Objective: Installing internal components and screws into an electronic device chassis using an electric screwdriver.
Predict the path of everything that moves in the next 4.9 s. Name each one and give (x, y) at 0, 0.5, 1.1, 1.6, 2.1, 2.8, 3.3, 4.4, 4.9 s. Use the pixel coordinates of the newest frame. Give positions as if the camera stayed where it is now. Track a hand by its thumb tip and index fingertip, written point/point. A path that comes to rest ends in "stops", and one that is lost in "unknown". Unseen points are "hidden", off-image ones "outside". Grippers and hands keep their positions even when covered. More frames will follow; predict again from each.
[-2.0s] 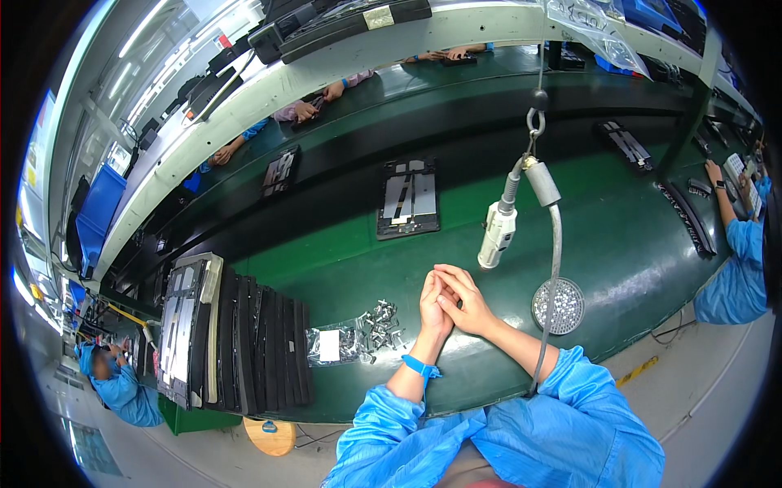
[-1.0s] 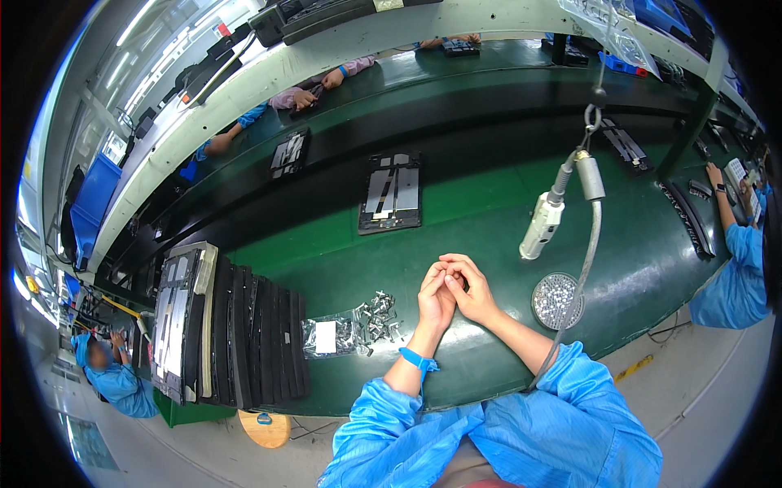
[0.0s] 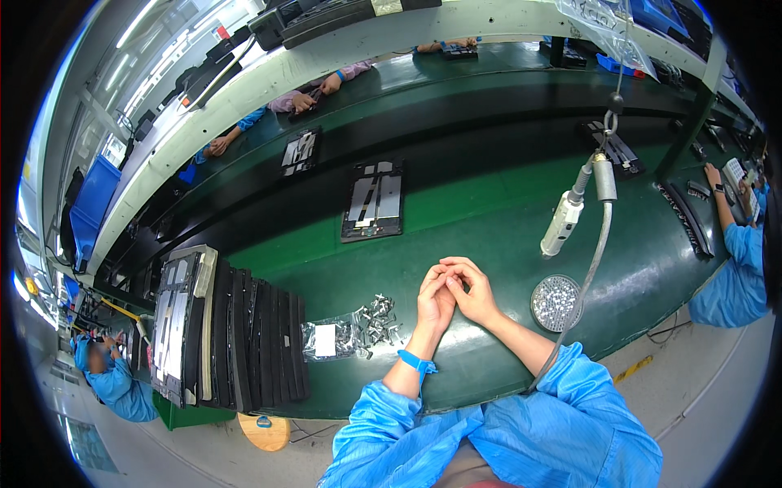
right hand: (448, 280)/(448, 278) (451, 279)/(451, 279) (451, 284)/(454, 283) (450, 283)/(452, 282) (451, 287)/(452, 285) (453, 288)/(456, 291) (458, 294)/(457, 299) (586, 369)/(594, 374) (596, 234)/(597, 236)

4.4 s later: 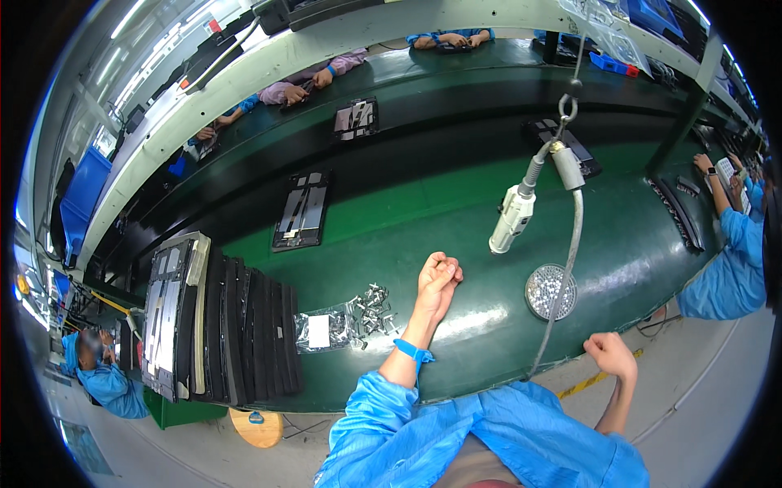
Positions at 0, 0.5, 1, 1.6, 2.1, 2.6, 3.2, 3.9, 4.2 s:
white corded electric screwdriver: (512, 217) (512, 217) (512, 217) (512, 217) (512, 217) (512, 217) (587, 236) (589, 262) (586, 261)
black tablet chassis with silver panels: (561, 148) (561, 148) (561, 148) (516, 142) (497, 171) (468, 243) (463, 294) (471, 317) (470, 317)
left hand: (452, 268)/(446, 257) (446, 264)/(442, 256) (462, 259)/(458, 255) (451, 265)/(449, 253) (453, 265)/(447, 256) (444, 257)/(438, 242) (420, 324)/(409, 302) (428, 340)/(412, 313) (425, 340)/(416, 316)
right hand: (586, 349)/(594, 354) (590, 219)/(591, 222) (574, 160)/(600, 157) (555, 174)/(564, 167) (528, 187)/(527, 192) (506, 240)/(508, 224) (539, 245)/(546, 231) (554, 262)/(562, 250) (551, 261)/(558, 249)

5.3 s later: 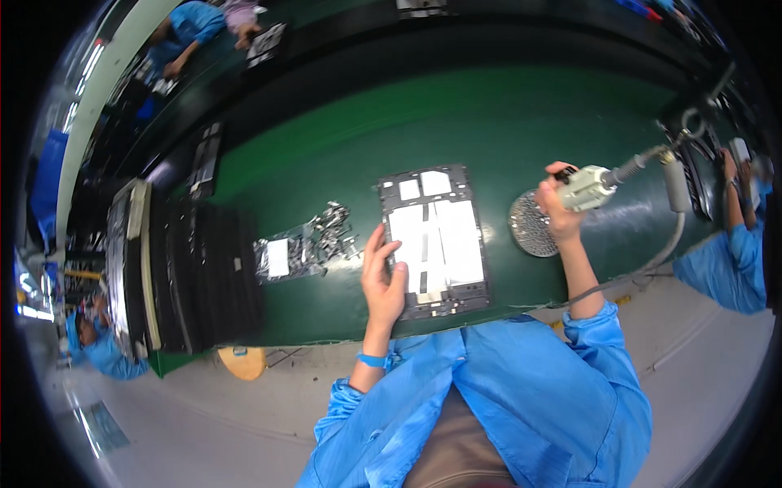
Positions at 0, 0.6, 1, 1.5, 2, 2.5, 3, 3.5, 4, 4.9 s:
white corded electric screwdriver: (584, 190) (578, 173) (578, 181) (583, 181) (549, 168) (517, 154) (396, 148) (376, 158) (372, 165) (385, 159)
black tablet chassis with silver panels: (434, 242) (424, 258) stops
small metal bracket: hidden hidden hidden (341, 216) (393, 173) (394, 177) (403, 199) stops
left hand: (402, 264)/(400, 245) (350, 257)/(349, 248) (356, 243)/(355, 238) (339, 223)/(338, 216) (383, 177)/(383, 176) (386, 181)/(384, 178) (393, 201)/(393, 201) stops
right hand: (540, 185)/(550, 171) (540, 166)/(549, 139) (536, 173)/(547, 143) (537, 173)/(549, 146) (507, 166)/(518, 141) (480, 161)/(488, 137) (388, 169)/(396, 149) (381, 170)/(388, 154) (383, 174)/(388, 157) (393, 164)/(399, 149)

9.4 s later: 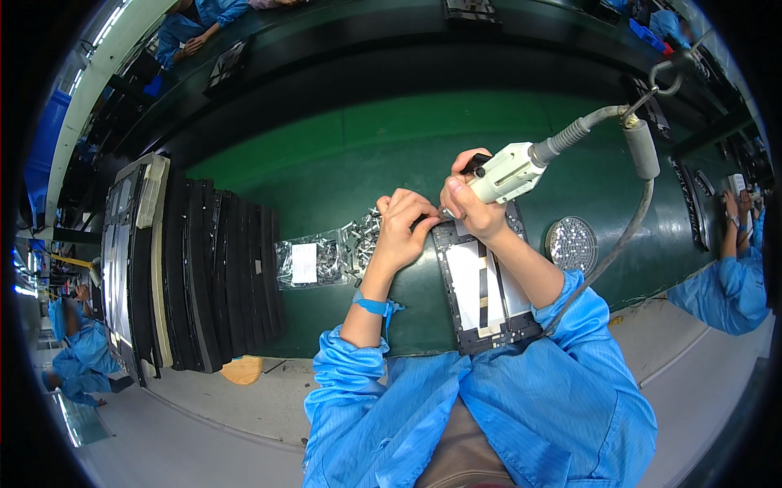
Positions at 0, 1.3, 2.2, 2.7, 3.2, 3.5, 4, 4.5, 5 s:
white corded electric screwdriver: (505, 173) (500, 175) (502, 172) (493, 175) (494, 175) (494, 177) (489, 180) (476, 186) (500, 135)
left hand: (436, 221)/(433, 217) (434, 219)/(435, 216) (431, 215)/(431, 210) (432, 215)/(432, 212) (431, 214)/(429, 212) (431, 215)/(429, 212) (430, 213)/(429, 211) (428, 213)/(429, 209) (426, 300)/(422, 300)
right hand: (449, 183)/(457, 167) (445, 184)/(454, 167) (445, 184)/(453, 167) (435, 189)/(441, 172) (432, 191)/(439, 174) (432, 191)/(438, 175) (427, 192)/(435, 179) (419, 196)/(428, 185) (464, 150)/(472, 134)

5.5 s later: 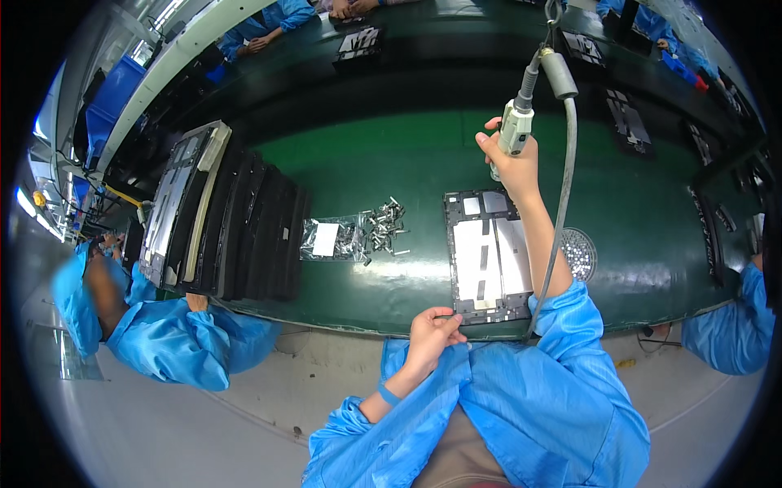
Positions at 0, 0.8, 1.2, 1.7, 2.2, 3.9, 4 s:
white corded electric screwdriver: (513, 132) (529, 123) (547, 138) (496, 200) stops
black tablet chassis with silver panels: (489, 256) (464, 203) (447, 107) (415, 101) stops
black tablet chassis with loose ribbon cable: (627, 120) (627, 120) (627, 120) (627, 120) (566, 100) (465, 274) (464, 277)
left hand: (460, 315)/(451, 312) (449, 227)/(453, 229) (439, 133)/(434, 134) (461, 179)/(455, 166) (476, 183)/(466, 162) (424, 319)/(414, 291) (422, 315)/(412, 289)
right hand: (479, 138)/(488, 131) (500, 129)/(507, 124) (516, 152)/(526, 129) (600, 134)/(608, 115) (582, 123)/(590, 135) unknown

